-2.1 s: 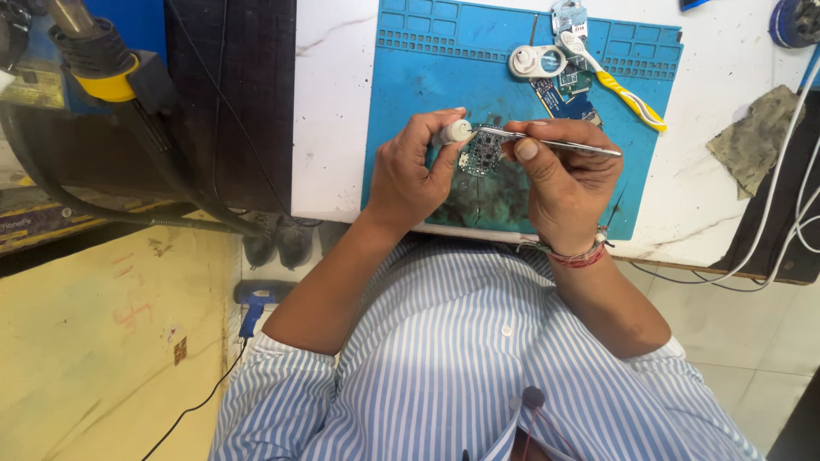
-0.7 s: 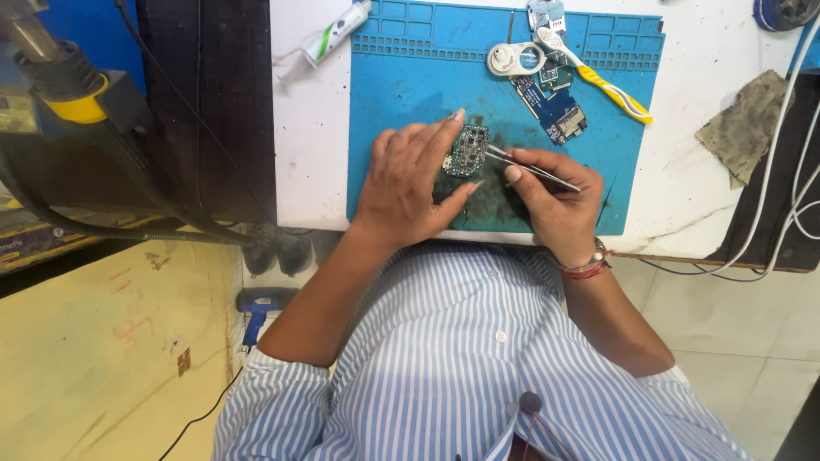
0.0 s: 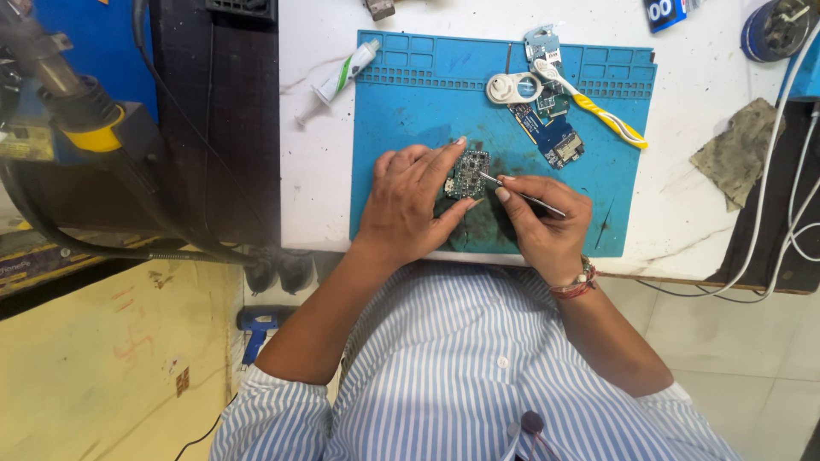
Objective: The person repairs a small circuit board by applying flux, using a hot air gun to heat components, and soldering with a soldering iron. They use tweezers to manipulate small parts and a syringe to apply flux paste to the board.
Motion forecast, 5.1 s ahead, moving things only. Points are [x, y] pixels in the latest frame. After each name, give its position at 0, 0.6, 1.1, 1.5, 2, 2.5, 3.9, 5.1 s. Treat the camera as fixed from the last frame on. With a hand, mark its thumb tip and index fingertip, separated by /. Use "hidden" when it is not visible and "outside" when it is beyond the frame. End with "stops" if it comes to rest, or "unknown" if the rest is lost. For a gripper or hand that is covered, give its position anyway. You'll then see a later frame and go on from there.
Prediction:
metal tweezers: [525, 196] [513, 206] [510, 209] [514, 202] [539, 188] [531, 196] stops
right hand: [502, 191]/[506, 178] [495, 201]/[496, 193] [494, 204]/[493, 192] [496, 197]/[497, 184] [519, 187]/[529, 171] [511, 193]/[515, 182] [505, 191]/[509, 180] [504, 189]/[510, 179]

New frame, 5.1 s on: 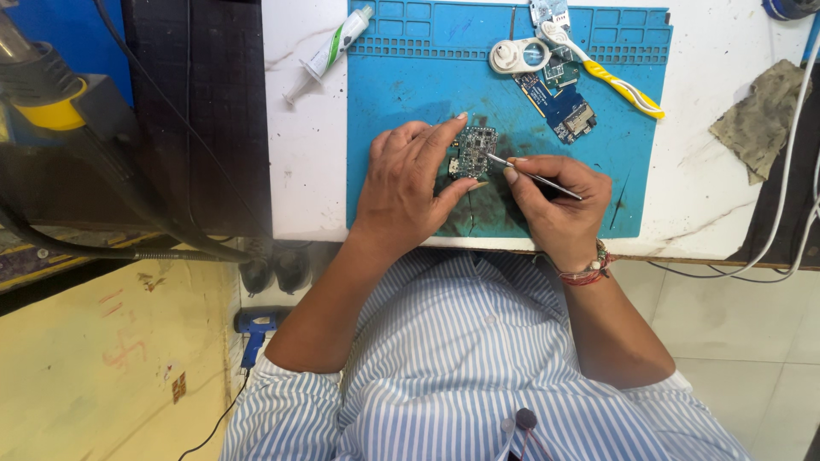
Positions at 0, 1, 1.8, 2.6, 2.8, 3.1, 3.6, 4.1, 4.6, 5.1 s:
metal tweezers: [536, 177] [551, 170] [574, 173] [447, 219] [430, 255] [518, 163] [552, 159] [535, 127] [527, 129] [527, 131]
black and yellow hot air gun: [54, 109] [54, 109] outside [494, 165] [445, 176] [368, 154] [377, 150] stops
left hand: [476, 186]/[459, 118] [475, 189]/[459, 117] [109, 203]/[63, 194] [435, 300]/[413, 213] [382, 253]/[372, 198] [307, 161]/[299, 154] [356, 85]/[342, 111] [359, 81]/[345, 108] [347, 84]/[332, 108] [350, 82]/[335, 106]
right hand: [512, 172]/[518, 161] [528, 166]/[539, 154] [569, 176]/[566, 149] [424, 223]/[429, 211] [426, 261]/[432, 262] [485, 185]/[498, 155] [531, 145]/[536, 125] [508, 130]/[511, 110] [503, 130]/[508, 113] [503, 134]/[507, 116]

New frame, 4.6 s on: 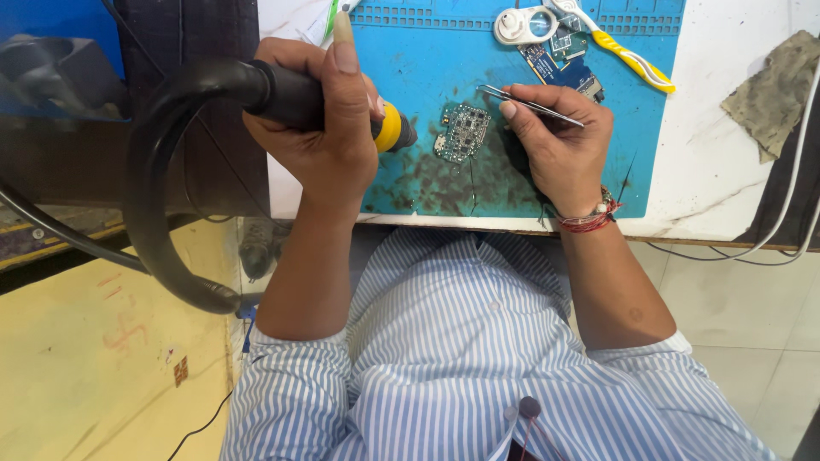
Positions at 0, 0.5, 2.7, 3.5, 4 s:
metal tweezers: [533, 106] [533, 109] [529, 137] stops
black and yellow hot air gun: [379, 124] [382, 124] hidden [413, 66] hidden
right hand: [508, 108]/[513, 90] [508, 112]/[512, 94] [501, 141]/[506, 124] stops

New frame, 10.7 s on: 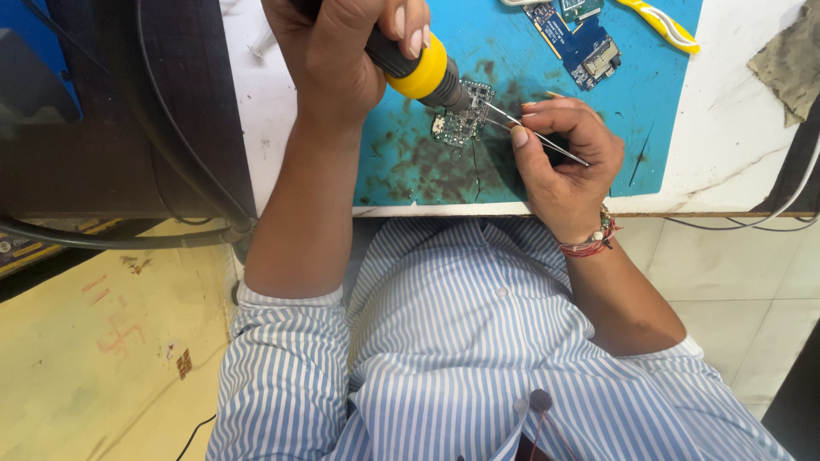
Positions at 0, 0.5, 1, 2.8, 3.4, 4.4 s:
black and yellow hot air gun: hidden [417, 67] hidden hidden [409, 113] outside

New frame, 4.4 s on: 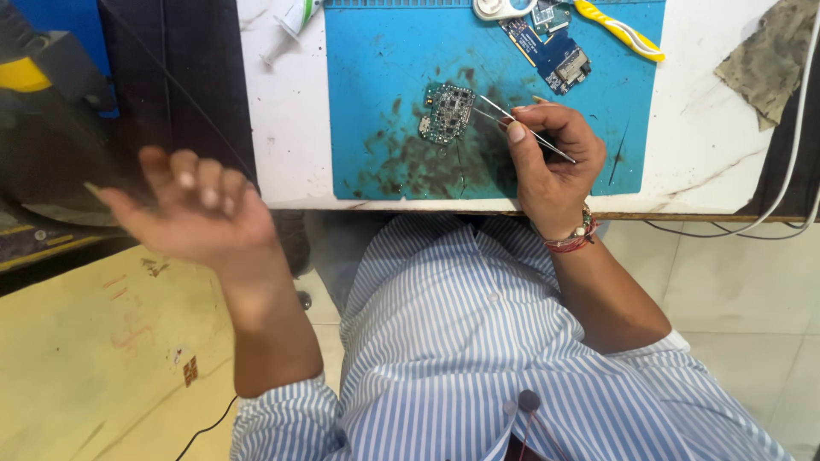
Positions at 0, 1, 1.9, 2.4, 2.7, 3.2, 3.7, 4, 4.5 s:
metal tweezers: [527, 131] [541, 126] [547, 127] [549, 127] [549, 128] [550, 128] [554, 122] [542, 121] [532, 133]
white and green flux syringe: [297, 17] [297, 17] [421, 104] [432, 112] [432, 114] [432, 117] [410, 93] [365, 61] [362, 65]
small green circuit board: [447, 113] [447, 113] [447, 113] [447, 113] [447, 113] [447, 113] [447, 113] [447, 113] [462, 119]
left hand: [107, 193]/[146, 154] [420, 149]/[422, 79] [431, 120]/[427, 83] [425, 131]/[426, 100] [425, 132]/[426, 101] [426, 133]/[428, 102] [409, 113]/[400, 78] [387, 87]/[355, 43] [459, 150]/[437, 99]
right hand: [518, 126]/[524, 116] [541, 134]/[541, 112] [540, 128]/[546, 115] [541, 126]/[543, 117] [542, 127]/[542, 118] [544, 125]/[543, 118] [545, 123]/[549, 113] [529, 123]/[538, 110] [512, 124]/[524, 122]

